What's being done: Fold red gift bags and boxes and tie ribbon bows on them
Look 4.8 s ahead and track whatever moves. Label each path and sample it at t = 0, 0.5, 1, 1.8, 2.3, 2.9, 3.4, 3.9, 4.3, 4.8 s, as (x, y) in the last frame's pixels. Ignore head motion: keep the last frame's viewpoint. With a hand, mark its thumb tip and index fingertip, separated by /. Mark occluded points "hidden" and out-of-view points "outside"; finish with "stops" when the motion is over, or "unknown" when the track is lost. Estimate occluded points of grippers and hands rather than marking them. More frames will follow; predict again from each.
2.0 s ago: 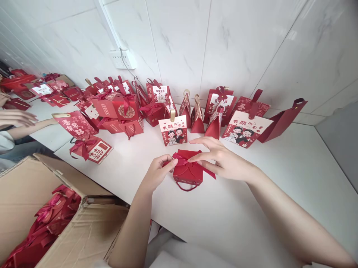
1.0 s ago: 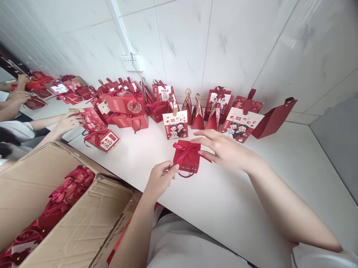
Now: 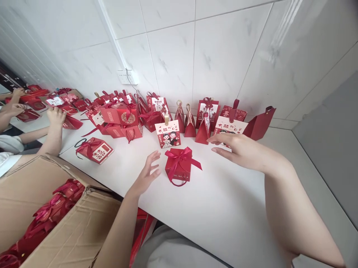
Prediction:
red gift box with ribbon bow and cord handles: (179, 165) (184, 160) (200, 126) (202, 124) (201, 123) (200, 121) (200, 122) (199, 124) (198, 131) (205, 125)
left hand: (163, 172)/(159, 153) (178, 171)/(179, 143) (189, 137)/(189, 107) (190, 138)/(190, 104) (189, 138)/(188, 104) (190, 131)/(189, 104) (190, 134)/(191, 103) (188, 137)/(190, 107) (184, 117)/(190, 120) (192, 124)/(196, 114)
right hand: (216, 150)/(209, 144) (212, 141)/(208, 134) (209, 140)/(217, 103) (210, 139)/(216, 106) (211, 139)/(217, 105) (213, 133)/(216, 103) (212, 135)/(215, 104) (210, 142)/(213, 110) (210, 122)/(203, 118) (219, 117)/(212, 113)

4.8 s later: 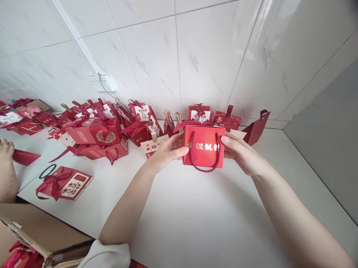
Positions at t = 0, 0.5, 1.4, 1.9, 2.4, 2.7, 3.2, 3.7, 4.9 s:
red gift box with ribbon bow and cord handles: (204, 147) (200, 141) (188, 176) (188, 177) (187, 154) (189, 157) (187, 168) (189, 162) (206, 164)
left hand: (189, 149)/(190, 131) (187, 143)/(190, 134) (175, 172)/(176, 163) (157, 159)/(154, 163) (147, 150)/(142, 158) (149, 152)/(143, 161) (174, 178)/(173, 154) (178, 163)/(182, 158) (192, 164)/(196, 157)

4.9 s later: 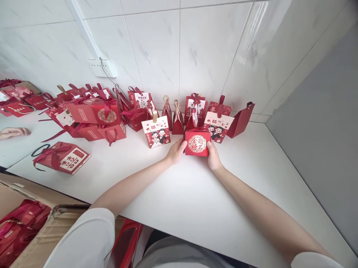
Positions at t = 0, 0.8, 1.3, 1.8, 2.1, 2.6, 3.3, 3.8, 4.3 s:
red gift box with ribbon bow and cord handles: (197, 143) (199, 141) (196, 139) (192, 142) stops
left hand: (185, 141)/(189, 139) (188, 148)/(188, 134) (186, 144)/(183, 132) (182, 140)/(184, 135) (179, 139)/(183, 135) stops
right hand: (208, 141)/(203, 136) (210, 140)/(204, 135) (208, 141)/(212, 134) (206, 143)/(200, 136) (203, 145)/(199, 136) stops

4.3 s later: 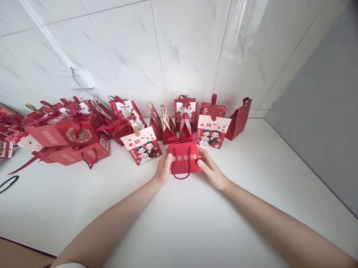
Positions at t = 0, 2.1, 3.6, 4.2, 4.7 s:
red gift box with ribbon bow and cord handles: (184, 157) (182, 156) (188, 158) (189, 157) (191, 157)
left hand: (169, 153)/(176, 147) (166, 151)/(177, 148) (173, 153)/(201, 170) stops
right hand: (198, 160)/(193, 148) (197, 168)/(194, 147) (207, 156)/(202, 145) (205, 156)/(202, 145) (208, 155)/(204, 144)

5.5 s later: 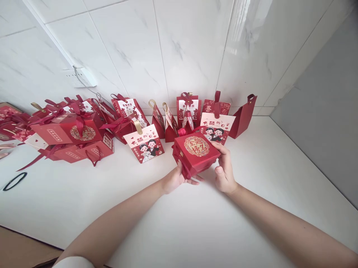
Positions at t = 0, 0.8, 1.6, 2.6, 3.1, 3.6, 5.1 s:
red gift box with ribbon bow and cord handles: (195, 153) (200, 154) (198, 161) (193, 162) (194, 163) (199, 168) (197, 167)
left hand: (182, 161)/(204, 165) (186, 166)/(185, 145) (188, 168)/(181, 141) (180, 156)/(180, 144) (176, 152)/(174, 163) (186, 153)/(184, 149) (187, 153)/(178, 158)
right hand: (218, 167)/(214, 144) (207, 155)/(205, 150) unknown

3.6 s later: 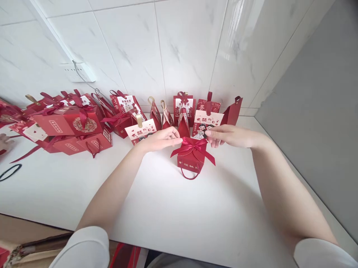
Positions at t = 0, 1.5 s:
left hand: (181, 143)/(180, 140) (182, 143)/(174, 148)
right hand: (206, 134)/(212, 146) (199, 139)/(204, 147)

